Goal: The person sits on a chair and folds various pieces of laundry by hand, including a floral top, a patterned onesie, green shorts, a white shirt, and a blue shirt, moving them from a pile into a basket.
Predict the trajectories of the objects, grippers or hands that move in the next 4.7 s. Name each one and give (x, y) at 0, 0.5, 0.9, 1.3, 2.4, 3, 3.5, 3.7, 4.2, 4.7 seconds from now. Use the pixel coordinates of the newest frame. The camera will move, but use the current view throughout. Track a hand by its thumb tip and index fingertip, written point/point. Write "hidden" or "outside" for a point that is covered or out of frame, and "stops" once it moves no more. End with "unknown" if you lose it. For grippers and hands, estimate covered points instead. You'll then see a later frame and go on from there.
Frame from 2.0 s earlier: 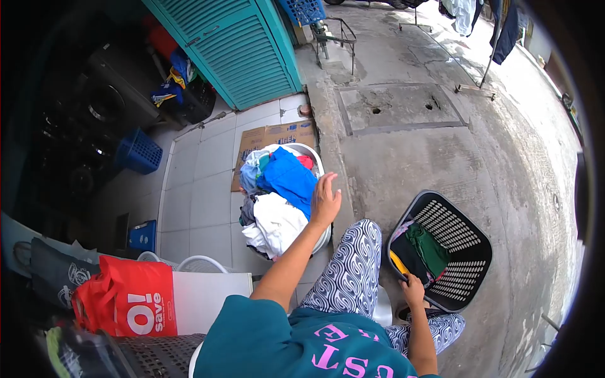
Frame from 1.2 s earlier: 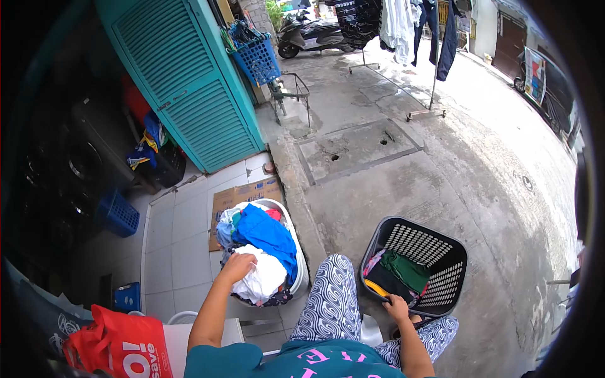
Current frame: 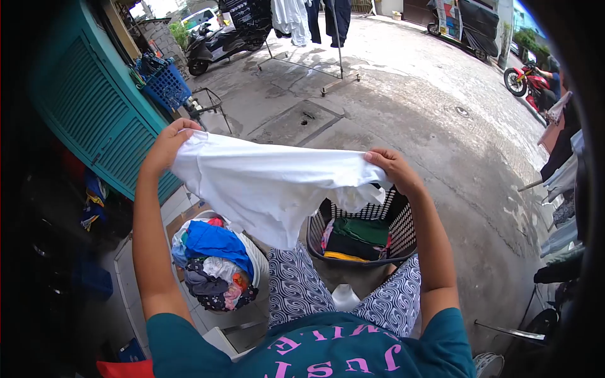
white shirt: (274, 184) (328, 192) (338, 185) (347, 184) (335, 144) (340, 147) (326, 143) (332, 138) (345, 177) (327, 229)
left hand: (192, 131)/(198, 129) (320, 190)/(315, 179) (335, 202)/(333, 186) (317, 154)/(318, 147) (224, 114)/(231, 111) (226, 92)/(231, 83) (236, 91)/(238, 87) (228, 95)/(233, 94) (226, 153)/(227, 150) (259, 233)/(270, 216)
right hand: (366, 152)/(361, 163) (329, 136)/(326, 142) (347, 130)/(340, 124) (389, 150)/(397, 140) (441, 117)/(432, 111) (445, 102)/(444, 108) (426, 110)/(424, 107) (440, 109)/(437, 106) (460, 175)/(461, 173) (396, 242)/(385, 234)

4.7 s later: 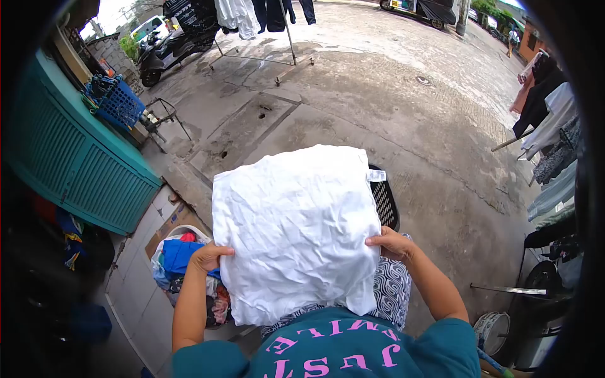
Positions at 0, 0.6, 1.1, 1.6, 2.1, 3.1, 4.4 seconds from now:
white shirt: (295, 232) (287, 62) (316, 193) (312, 122) (310, 150) (323, 201) (345, 204)
left hand: (226, 248)/(235, 226) (181, 133)/(167, 119) (232, 166)/(236, 160) (209, 120)/(211, 108) (209, 134)/(212, 127) (299, 194)/(295, 192) (265, 249)/(262, 240)
right hand: (371, 233)/(359, 224) (438, 100)/(433, 82) (403, 176)/(395, 165) (411, 113)/(402, 87) (408, 123)/(400, 113) (341, 200)/(347, 196) (348, 181)/(350, 177)

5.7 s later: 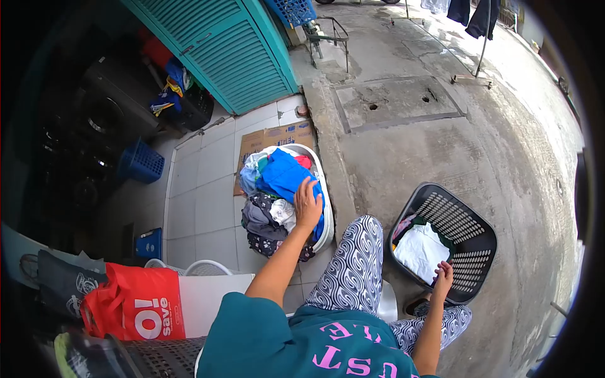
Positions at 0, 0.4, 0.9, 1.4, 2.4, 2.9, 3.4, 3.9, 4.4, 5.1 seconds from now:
blue shirt: (286, 178) (301, 186) (372, 182) (400, 201) (401, 200) (433, 185) (520, 123) (449, 208) (453, 225) (419, 256)
left hand: (319, 195)/(314, 181) (286, 163)/(280, 158) (418, 202)/(426, 177) (386, 160)/(394, 154) (363, 167)/(383, 161) (388, 138)/(401, 110) outside (411, 104)/(405, 83) (419, 120)/(429, 82) (222, 304)/(183, 292)
right hand: (441, 269)/(442, 262) (445, 275)/(445, 269) (385, 236)/(417, 213) (439, 254)/(441, 251) (474, 247)/(473, 243) (510, 228)/(514, 221) unknown

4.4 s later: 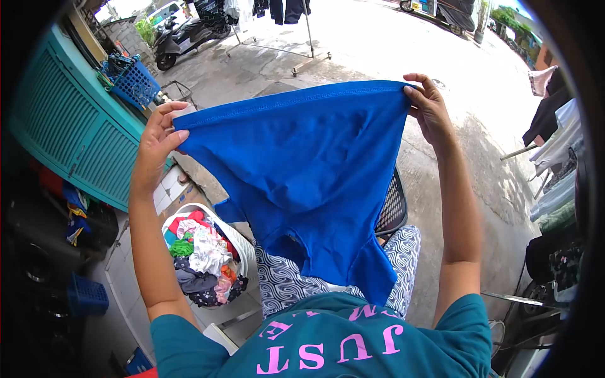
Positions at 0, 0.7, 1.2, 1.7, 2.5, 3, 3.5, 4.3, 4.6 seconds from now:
blue shirt: (302, 175) (263, 199) (294, 229) (315, 189) (322, 157) (329, 164) (337, 170) (351, 181) (388, 174)
left hand: (187, 132)/(186, 106) (106, 256)/(83, 231) (234, 152)/(251, 138) (266, 213)/(284, 205) (254, 149)/(255, 138) (264, 152)/(264, 136) (268, 158)/(267, 155) (295, 166)/(295, 165) (319, 167)/(322, 164)
right hand: (405, 88)/(402, 81) (391, 82)/(391, 68) (307, 143)/(302, 157) (345, 135)/(338, 136) (387, 142)/(382, 133) (394, 150)/(389, 136) (406, 163)/(408, 161) (406, 179)/(405, 176) (448, 199)/(448, 195)

